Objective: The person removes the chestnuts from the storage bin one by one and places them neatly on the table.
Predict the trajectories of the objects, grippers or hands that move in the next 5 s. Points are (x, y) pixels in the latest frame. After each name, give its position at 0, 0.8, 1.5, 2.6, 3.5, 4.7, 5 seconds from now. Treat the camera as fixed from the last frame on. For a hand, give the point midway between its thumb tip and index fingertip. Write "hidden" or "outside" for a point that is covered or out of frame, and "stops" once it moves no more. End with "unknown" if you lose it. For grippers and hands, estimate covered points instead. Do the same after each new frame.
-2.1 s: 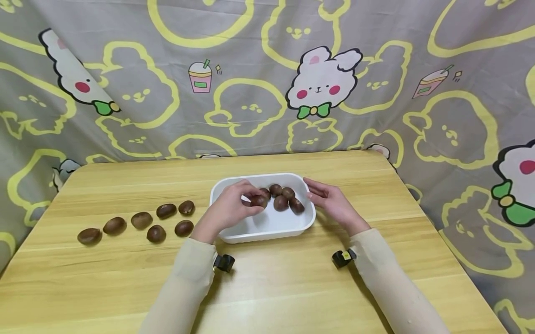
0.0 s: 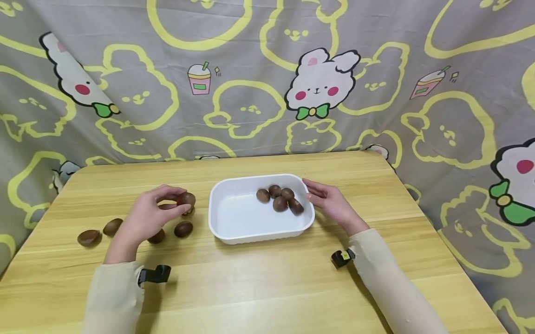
brown chestnut: (186, 199) (147, 213) (128, 239) (137, 241) stops
left hand: (187, 199) (147, 213) (128, 238) (133, 239) (210, 190) (299, 206) (300, 208)

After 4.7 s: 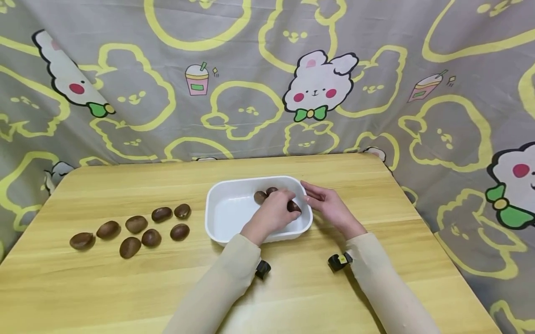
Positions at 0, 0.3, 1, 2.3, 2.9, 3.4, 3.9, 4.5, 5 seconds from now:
brown chestnut: (294, 207) (295, 211) (297, 218) (284, 218) (266, 211) (253, 209) (236, 207) (215, 204) (203, 208)
left hand: (297, 209) (298, 211) (295, 221) (284, 221) (268, 215) (254, 213) (236, 209) (215, 206) (202, 208)

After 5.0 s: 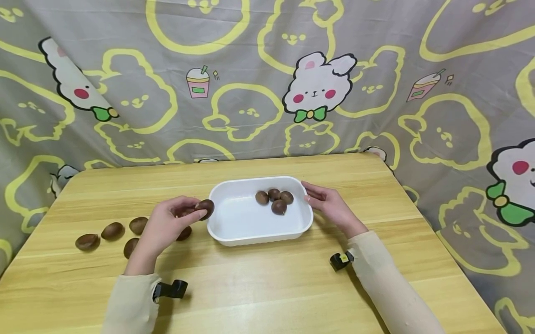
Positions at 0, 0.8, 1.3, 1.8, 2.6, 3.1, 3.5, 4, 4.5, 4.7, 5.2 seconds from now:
brown chestnut: (205, 209) (170, 222) (146, 230) (118, 240) (111, 257) stops
left hand: (203, 208) (167, 221) (142, 231) (111, 240) (104, 256) (107, 254) (103, 242) (125, 215) (196, 201) (228, 204) (270, 205)

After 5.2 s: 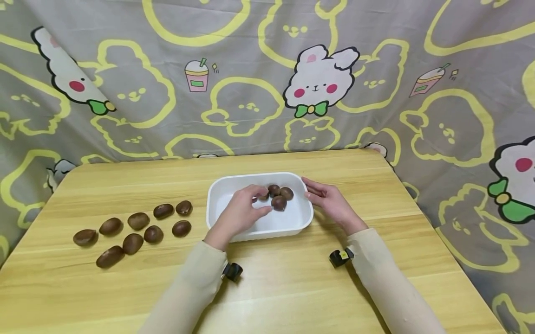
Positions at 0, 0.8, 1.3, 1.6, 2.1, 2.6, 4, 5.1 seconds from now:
brown chestnut: (279, 202) (282, 204) (283, 208) (283, 208) (280, 206) (273, 205) (235, 203) (163, 215)
left hand: (270, 202) (283, 209) (283, 212) (284, 213) (283, 212) (278, 209) (238, 206) (163, 218)

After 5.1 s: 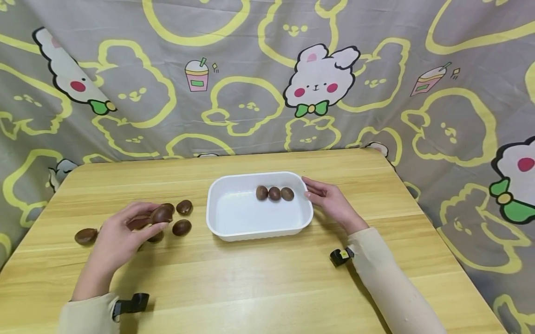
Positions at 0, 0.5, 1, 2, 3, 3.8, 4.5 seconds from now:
brown chestnut: (162, 214) (121, 230) (72, 249) (77, 266) stops
left hand: (163, 217) (120, 230) (70, 249) (70, 264) (100, 231) (241, 186) (260, 195)

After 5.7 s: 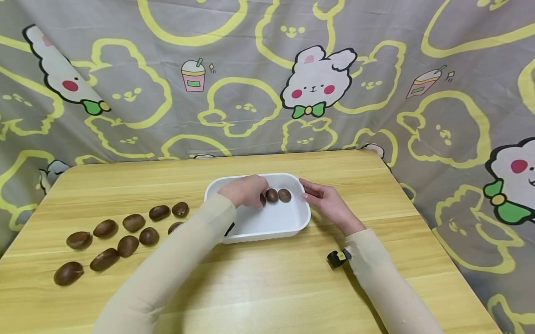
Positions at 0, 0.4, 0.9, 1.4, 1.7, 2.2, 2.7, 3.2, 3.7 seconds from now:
brown chestnut: (262, 199) (261, 194) (257, 190) (248, 192) (240, 196) (210, 207) (184, 226) (178, 247) (173, 252)
left hand: (258, 204) (260, 198) (258, 195) (252, 195) (243, 199) (214, 210) (188, 229) (182, 248) (177, 254)

